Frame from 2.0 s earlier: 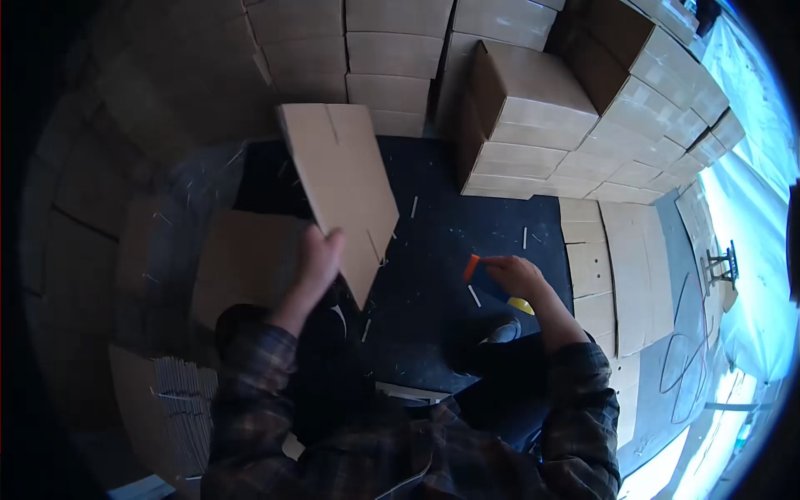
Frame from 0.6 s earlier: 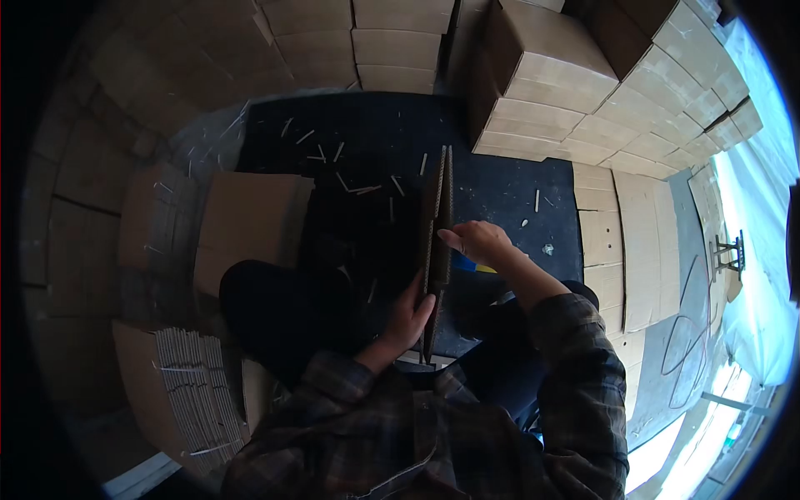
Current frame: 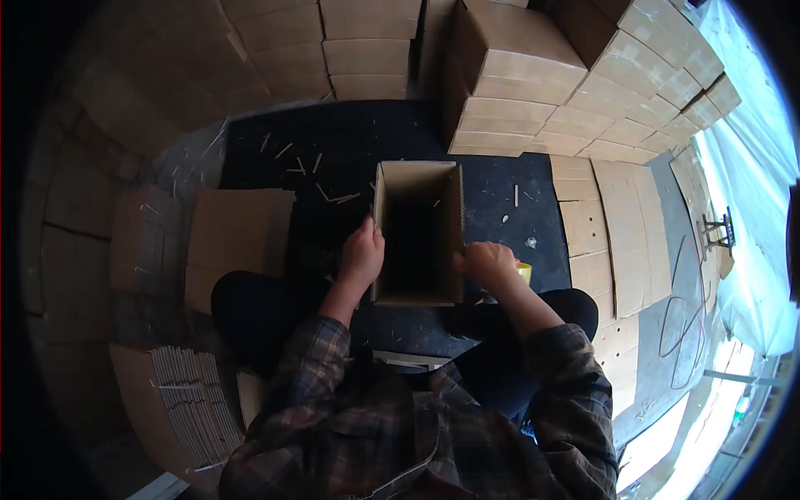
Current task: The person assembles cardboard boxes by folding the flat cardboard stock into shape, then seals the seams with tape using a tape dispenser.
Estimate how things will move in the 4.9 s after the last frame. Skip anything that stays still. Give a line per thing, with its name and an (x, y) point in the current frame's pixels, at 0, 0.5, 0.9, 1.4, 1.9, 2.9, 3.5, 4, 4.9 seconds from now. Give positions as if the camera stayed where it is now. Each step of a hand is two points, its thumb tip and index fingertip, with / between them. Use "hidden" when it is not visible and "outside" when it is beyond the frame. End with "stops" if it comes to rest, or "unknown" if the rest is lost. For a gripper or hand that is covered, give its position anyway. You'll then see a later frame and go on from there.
blue and orange tape dispenser: (498, 275) (491, 269) (489, 275) (489, 270) (487, 267) (489, 264) (484, 243) stops
left hand: (378, 227)/(375, 213) (429, 310)/(425, 295) (423, 270)/(420, 265) (429, 198)/(423, 160) (441, 214)/(419, 199) (443, 202)/(431, 182) (413, 215)/(405, 203) (386, 220)/(372, 196) (413, 241)/(406, 213)
right hand: (455, 255)/(467, 262) (446, 251)/(454, 236) (444, 256)/(455, 229) (445, 257)/(455, 230) (441, 255)/(450, 227) (436, 258)/(448, 231) (432, 232)/(452, 208) (431, 232)/(449, 203) (431, 231)/(443, 208)

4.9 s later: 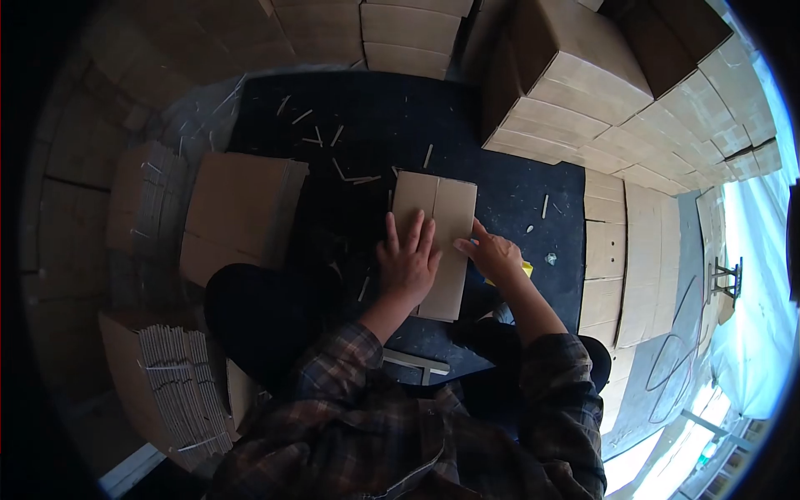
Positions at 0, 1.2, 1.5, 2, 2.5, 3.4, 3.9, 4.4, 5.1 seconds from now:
blue and orange tape dispenser: (508, 266) (425, 208) (422, 206) (437, 210) (431, 211) (443, 211) (448, 212) (456, 214) (564, 230)
left hand: (435, 253)/(432, 221) (373, 222)/(392, 231) (386, 193)/(396, 200) (365, 194)/(365, 199) (391, 203)/(392, 209) (441, 286)/(437, 246) (439, 284)/(440, 243) (464, 292)/(483, 274) (458, 284)/(475, 272)
right hand: (457, 243)/(473, 217) (433, 187)/(455, 187) (427, 186)/(449, 188) (436, 195)/(454, 200) (428, 196)/(451, 199) (432, 187)/(459, 194) (436, 191)/(461, 200) (436, 200)/(468, 208) (573, 226)/(574, 228)

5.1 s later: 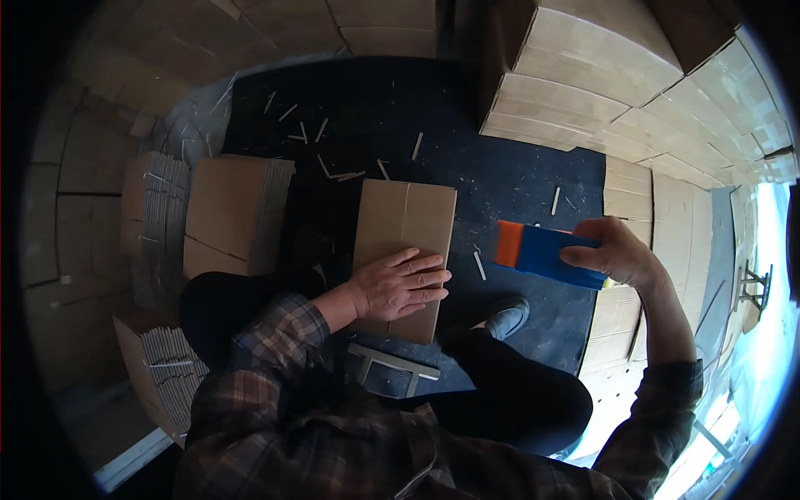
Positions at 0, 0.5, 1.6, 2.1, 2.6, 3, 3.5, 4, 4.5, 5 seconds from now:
brown cardboard box: (401, 259) (399, 258) (391, 264) (391, 264) (391, 264) (391, 264) (393, 265) (385, 275) (396, 273) (398, 271)
blue and orange tape dispenser: (550, 254) (496, 239) (478, 348) (406, 355) (387, 330) (390, 318) (391, 319) (396, 323) (519, 339) (480, 312)
left hand: (424, 306)/(445, 293) (422, 307)/(444, 293) (388, 307)/(424, 301) (359, 297)/(367, 294) (324, 266)/(327, 272) (355, 267)/(359, 269) (338, 274)/(363, 279) (391, 324)/(354, 259) (390, 322)/(358, 259) (392, 323)/(362, 259)
right hand: (559, 253)/(568, 248) (494, 233)/(511, 230) (495, 366)/(517, 334) (411, 365)/(440, 341) (376, 327)/(415, 320) (377, 308)/(418, 309) (376, 305)/(418, 307) (380, 315)/(423, 310) (523, 342)/(536, 331) (480, 307)/(498, 304)

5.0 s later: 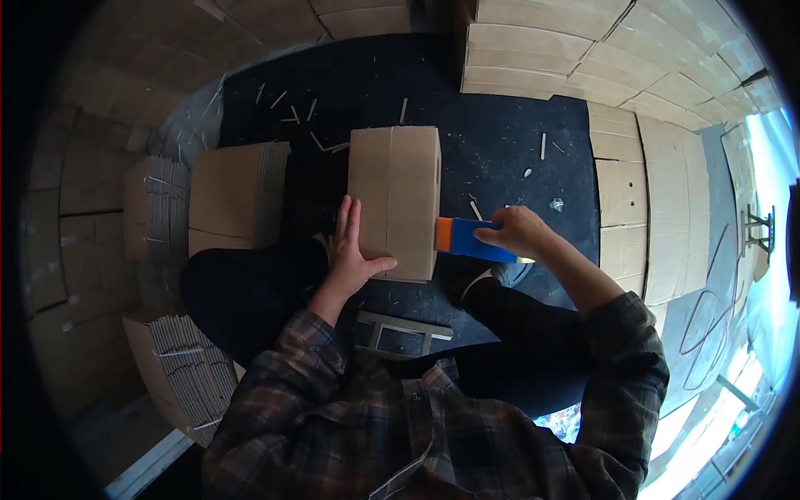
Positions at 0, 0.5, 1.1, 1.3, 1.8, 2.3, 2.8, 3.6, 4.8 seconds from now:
blue and orange tape dispenser: (480, 240) (482, 232) (478, 175) (474, 158) (476, 122) (470, 134) (514, 238) (430, 230) (356, 216)
left hand: (394, 262)/(358, 199) (379, 239)/(360, 204) (337, 166)/(336, 155) (355, 158)/(370, 151) (340, 236)/(352, 244) (369, 253)/(381, 259) (349, 184)/(339, 172) (336, 186)/(374, 191) (290, 183)/(296, 189)
right hand: (479, 232)/(497, 232) (448, 227)/(455, 226) (454, 158)/(474, 170) (442, 144)/(462, 159) (455, 125)/(479, 128) (459, 122)/(485, 125) (495, 216)/(522, 226) (460, 225)/(473, 234) (343, 205)/(381, 209)

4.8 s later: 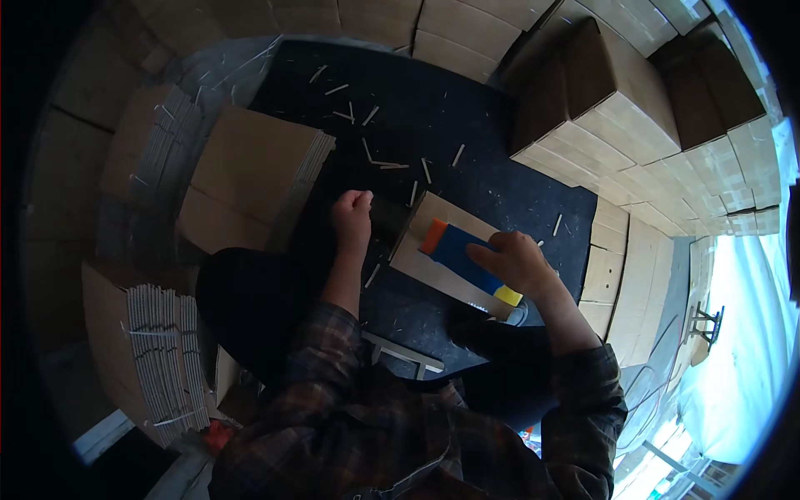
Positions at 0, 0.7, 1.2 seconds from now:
left hand: (367, 192)/(369, 199) (401, 225)/(394, 222) (392, 207)/(391, 202)

